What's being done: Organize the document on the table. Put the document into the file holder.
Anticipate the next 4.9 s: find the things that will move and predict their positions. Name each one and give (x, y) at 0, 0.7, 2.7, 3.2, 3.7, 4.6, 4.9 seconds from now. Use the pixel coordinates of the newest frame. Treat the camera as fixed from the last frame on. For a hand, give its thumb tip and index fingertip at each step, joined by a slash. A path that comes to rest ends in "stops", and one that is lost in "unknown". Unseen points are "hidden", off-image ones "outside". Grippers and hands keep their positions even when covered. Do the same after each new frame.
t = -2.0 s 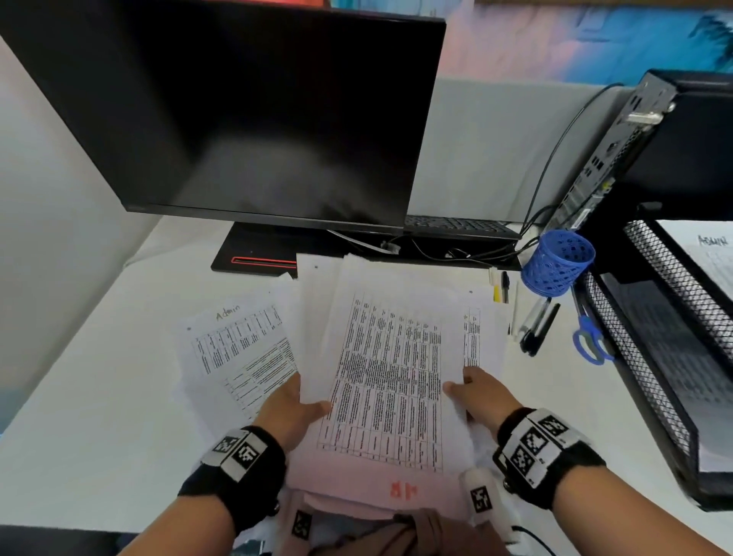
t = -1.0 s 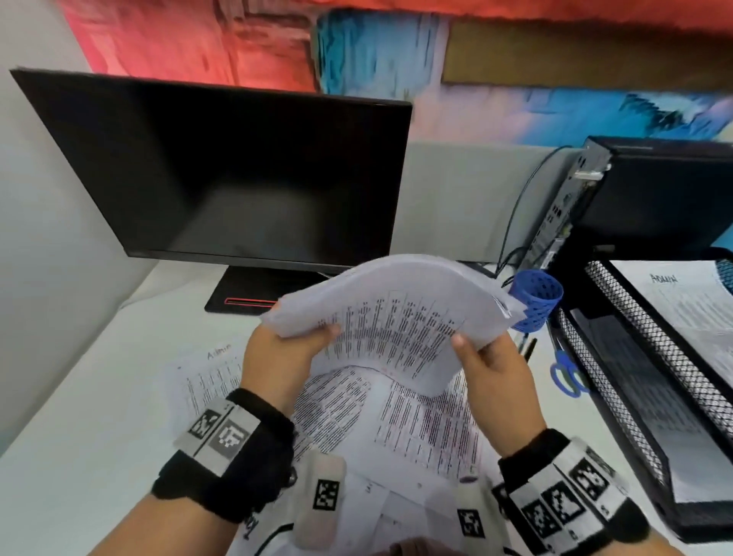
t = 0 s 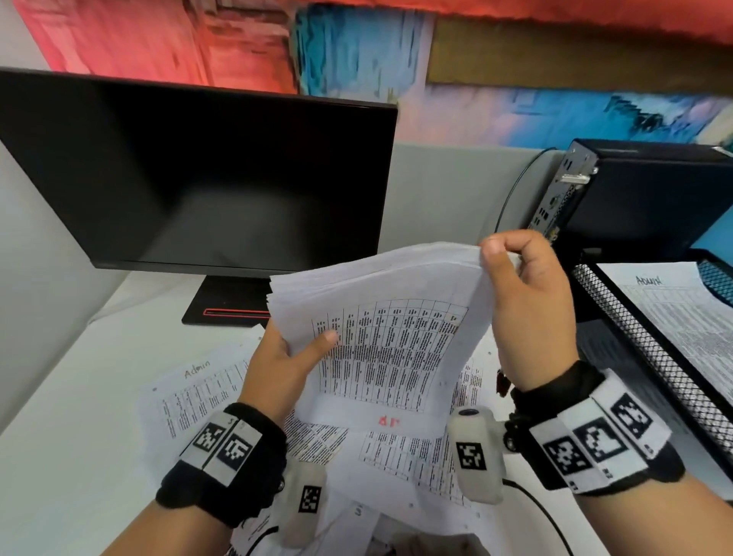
paper stack with red marking: (384, 338) (389, 290) hidden hidden hidden hidden (630, 396)
left hand: (333, 329)/(317, 300) (317, 286)/(315, 272) unknown
right hand: (485, 242)/(485, 239) (461, 311)/(456, 287) unknown

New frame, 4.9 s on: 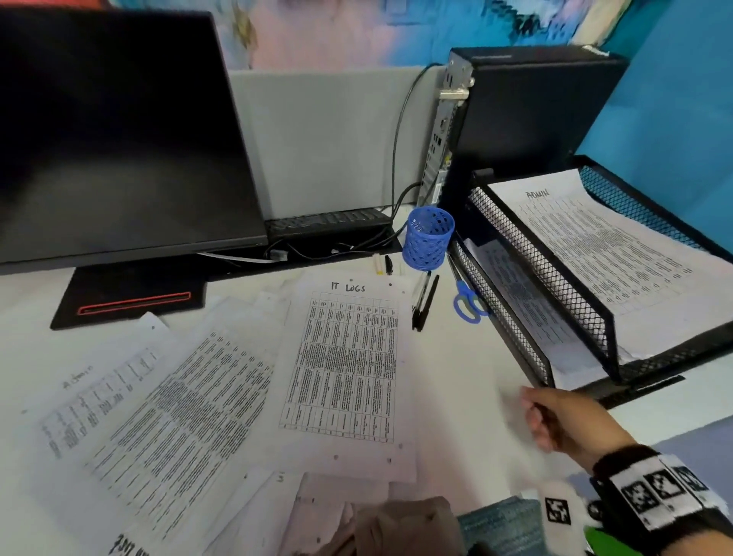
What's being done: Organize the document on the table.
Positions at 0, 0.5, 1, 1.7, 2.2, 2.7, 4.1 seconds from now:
paper stack headed IT LOGS: (344, 367) (342, 369) (344, 362) (251, 416) (165, 429) (151, 432) (208, 412)

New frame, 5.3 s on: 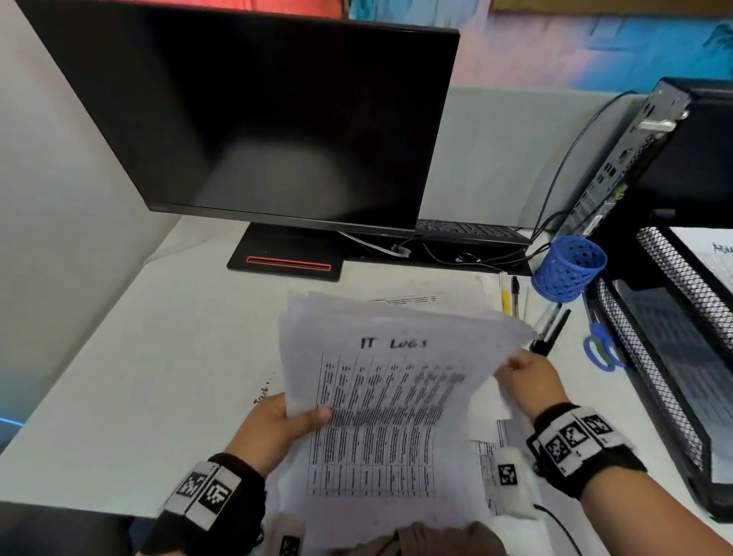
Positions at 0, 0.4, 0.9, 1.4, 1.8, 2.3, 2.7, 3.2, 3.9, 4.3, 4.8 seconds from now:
paper stack headed IT LOGS: (384, 415) (396, 409) (387, 440) (373, 447) (362, 435) (342, 427) (344, 415) (367, 392) (389, 399) (391, 410) (393, 385)
left hand: (343, 408)/(340, 397) (342, 389)/(344, 372) (326, 435)/(332, 431) (296, 445)/(321, 418) (300, 450)/(290, 436) (286, 439)/(281, 423) (288, 412)/(283, 386) (316, 343)/(311, 335) (337, 370)/(340, 340) (331, 367)/(310, 346) (336, 362)/(331, 344)
right hand: (495, 366)/(497, 370) (501, 353)/(495, 356) (489, 389)/(500, 393) (481, 395)/(500, 411) (451, 383)/(452, 389) (398, 374)/(420, 384) (470, 407)/(471, 408) (450, 396)/(459, 411) (442, 389)/(464, 393) (444, 402)/(460, 399) (453, 365)/(463, 352)

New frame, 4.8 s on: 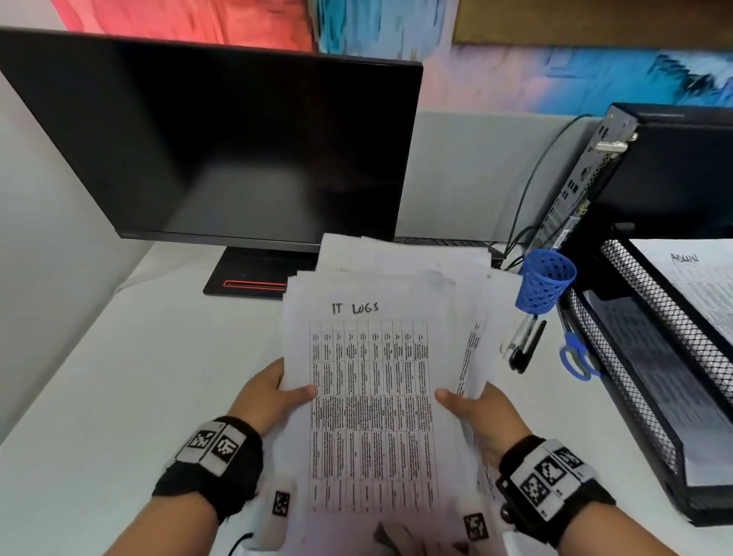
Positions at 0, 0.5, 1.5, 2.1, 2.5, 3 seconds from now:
paper stack headed IT LOGS: (376, 407) (385, 301) (387, 315) (389, 310) (401, 290) (397, 310)
left hand: (316, 387)/(311, 368) (293, 307)/(291, 280) (310, 296)/(319, 282) (323, 297)/(323, 276) (318, 295)/(320, 278) (341, 337)/(343, 324)
right hand: (433, 384)/(444, 370) (452, 325)/(456, 290) (490, 206)/(511, 155) (479, 259)/(513, 229) (472, 294)/(479, 271) (466, 332)/(461, 310)

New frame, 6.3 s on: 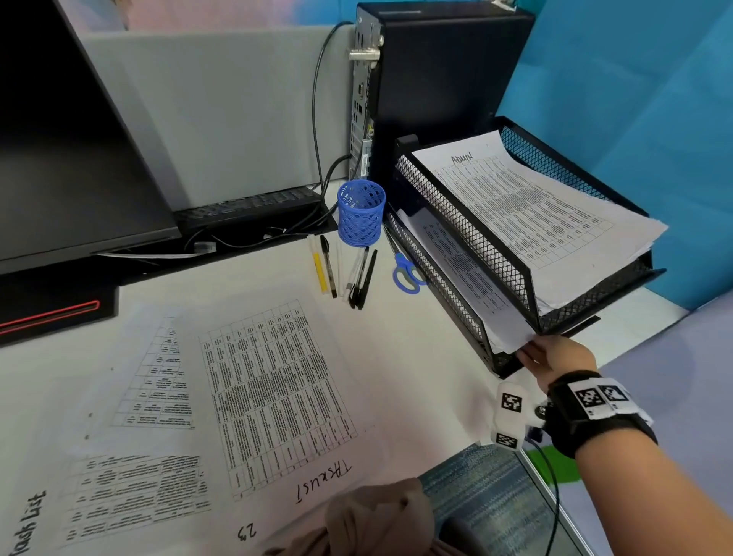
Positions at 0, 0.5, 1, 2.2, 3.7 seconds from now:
paper stack headed TASKLIST: (273, 401) (273, 401) (273, 401) (221, 424) (189, 273)

